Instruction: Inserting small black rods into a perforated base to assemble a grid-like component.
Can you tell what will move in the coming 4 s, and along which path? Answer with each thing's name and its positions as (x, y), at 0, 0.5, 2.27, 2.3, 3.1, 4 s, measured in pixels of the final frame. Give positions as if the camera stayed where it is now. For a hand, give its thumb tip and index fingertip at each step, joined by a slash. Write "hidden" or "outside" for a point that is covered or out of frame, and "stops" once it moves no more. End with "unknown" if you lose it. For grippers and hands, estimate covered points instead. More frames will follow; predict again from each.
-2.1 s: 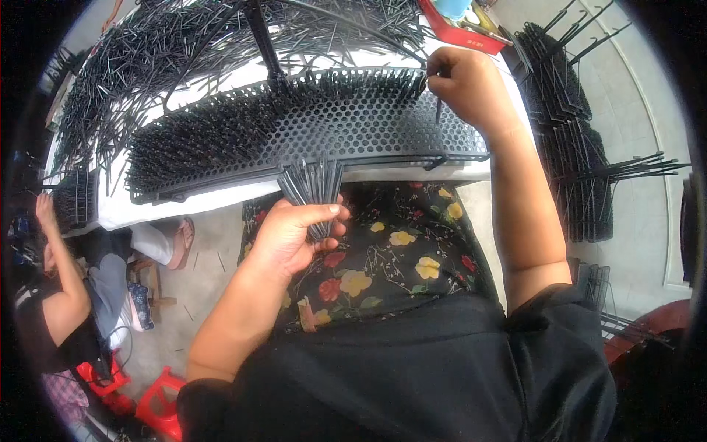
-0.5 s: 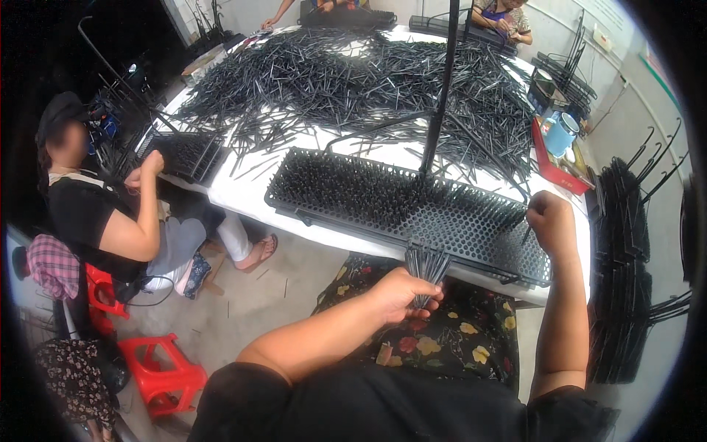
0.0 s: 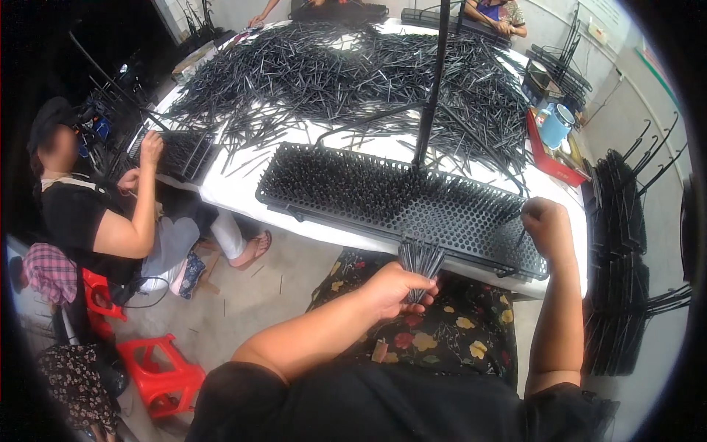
bundle of black rods: (420, 265) (417, 264) hidden hidden hidden (405, 254)
left hand: (433, 282)/(434, 280) (430, 283)/(434, 279) (435, 298)/(444, 276) (435, 303)/(445, 282) (417, 323)/(431, 300) (421, 266)/(425, 263)
right hand: (528, 216)/(527, 212) (477, 217)/(487, 194) (406, 274)/(401, 250) (407, 276)/(402, 253) (390, 287)/(386, 278) (426, 250)/(432, 233)

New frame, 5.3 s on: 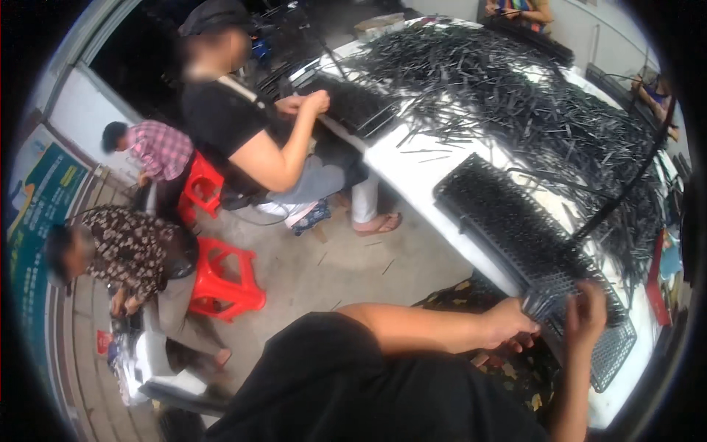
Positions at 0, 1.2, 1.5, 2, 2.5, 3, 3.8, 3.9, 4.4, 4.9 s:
bundle of black rods: (538, 306) (523, 304) (523, 305) (524, 305) (524, 304) (521, 299) (525, 310) stops
thin black rod: hidden hidden hidden hidden (544, 317) (539, 318) (603, 298) (602, 297) hidden hidden
right hand: (572, 300)/(579, 287) (598, 284)/(603, 281) (582, 279)/(586, 274) (549, 310)/(560, 287) (546, 317)/(555, 301) (543, 316)/(552, 300) (609, 301)/(615, 294) (608, 300)/(613, 295) (592, 288)/(596, 276) (575, 306)/(584, 295)

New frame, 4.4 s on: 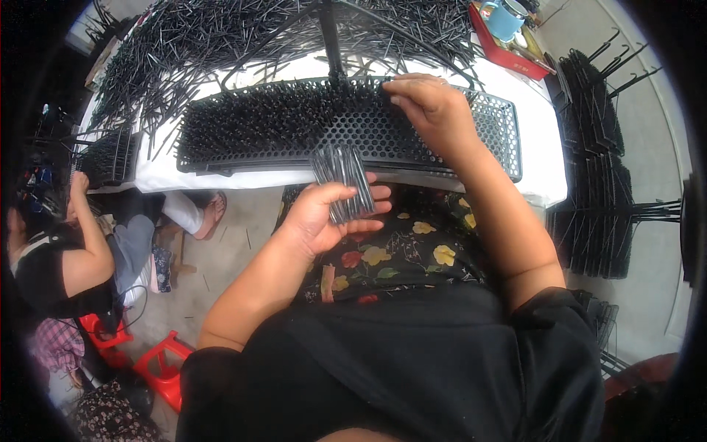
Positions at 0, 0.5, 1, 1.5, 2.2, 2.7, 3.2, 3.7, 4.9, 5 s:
bundle of black rods: (345, 181) (342, 179) (354, 181) (352, 178) (351, 173) (356, 170) (343, 169) (351, 177) (357, 172) (360, 172)
thin black rod: hidden hidden hidden hidden (378, 177) (377, 170) (448, 96) (432, 101) hidden hidden
left hand: (353, 186)/(373, 178) (359, 187)/(362, 183) (373, 194)/(376, 188) (371, 190)/(375, 181) (369, 184)/(376, 178) (372, 184)/(376, 176) (365, 178)/(369, 175) (358, 183)/(384, 176) (375, 185)/(382, 178) (376, 187)/(384, 179)
right hand: (400, 99)/(393, 85) (391, 133)/(393, 114) (379, 174)/(383, 163) (378, 170)/(386, 166) (382, 168)/(391, 165) (385, 161)/(383, 149) (455, 88)/(459, 80) (437, 96)/(440, 89) (464, 106)/(472, 94) (456, 106)/(463, 97)

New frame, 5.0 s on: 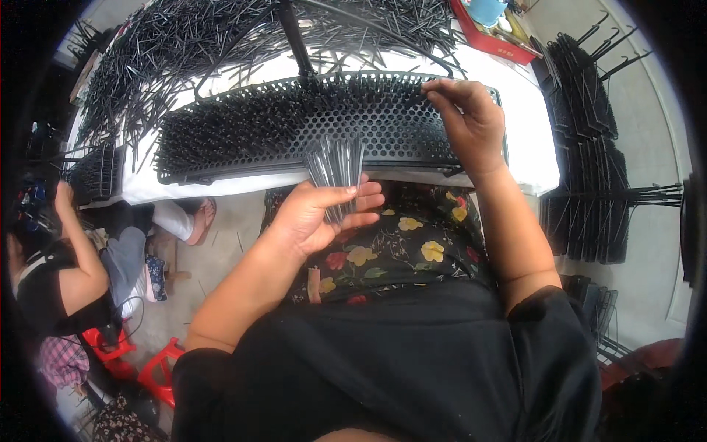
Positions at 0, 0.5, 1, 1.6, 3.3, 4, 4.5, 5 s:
thin black rod: hidden hidden (377, 167) (451, 92) hidden hidden hidden hidden
left hand: (352, 188)/(363, 177) (352, 183)/(369, 175) (367, 185)/(370, 174) (349, 183)/(357, 175) (340, 209)/(349, 206) stops
right hand: (432, 96)/(440, 86) (414, 91)/(406, 84) (380, 158)/(381, 116) (462, 91)/(469, 80) (392, 140)/(391, 134) stops

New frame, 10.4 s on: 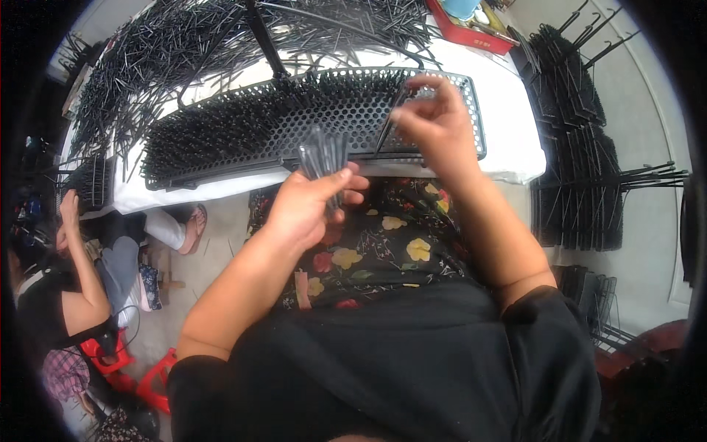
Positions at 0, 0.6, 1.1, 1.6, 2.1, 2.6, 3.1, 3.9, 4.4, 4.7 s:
bundle of black rods: (326, 161) (322, 171) (323, 173) (322, 173) (323, 174) (324, 175) (325, 176) (319, 177) (317, 177) (296, 180)
thin black rod: (390, 122) (422, 89) (428, 88) (423, 89) (425, 89) (428, 91) (399, 106) (422, 109) (401, 115) hidden
right hand: (394, 114)/(408, 87) (429, 86)/(439, 64) (436, 86)/(441, 69) (429, 82)/(436, 64) (431, 86)/(434, 68) (434, 83)/(435, 67) (402, 90)/(407, 87) (409, 75)/(415, 75) (403, 86)/(403, 83) (328, 77)/(329, 50)

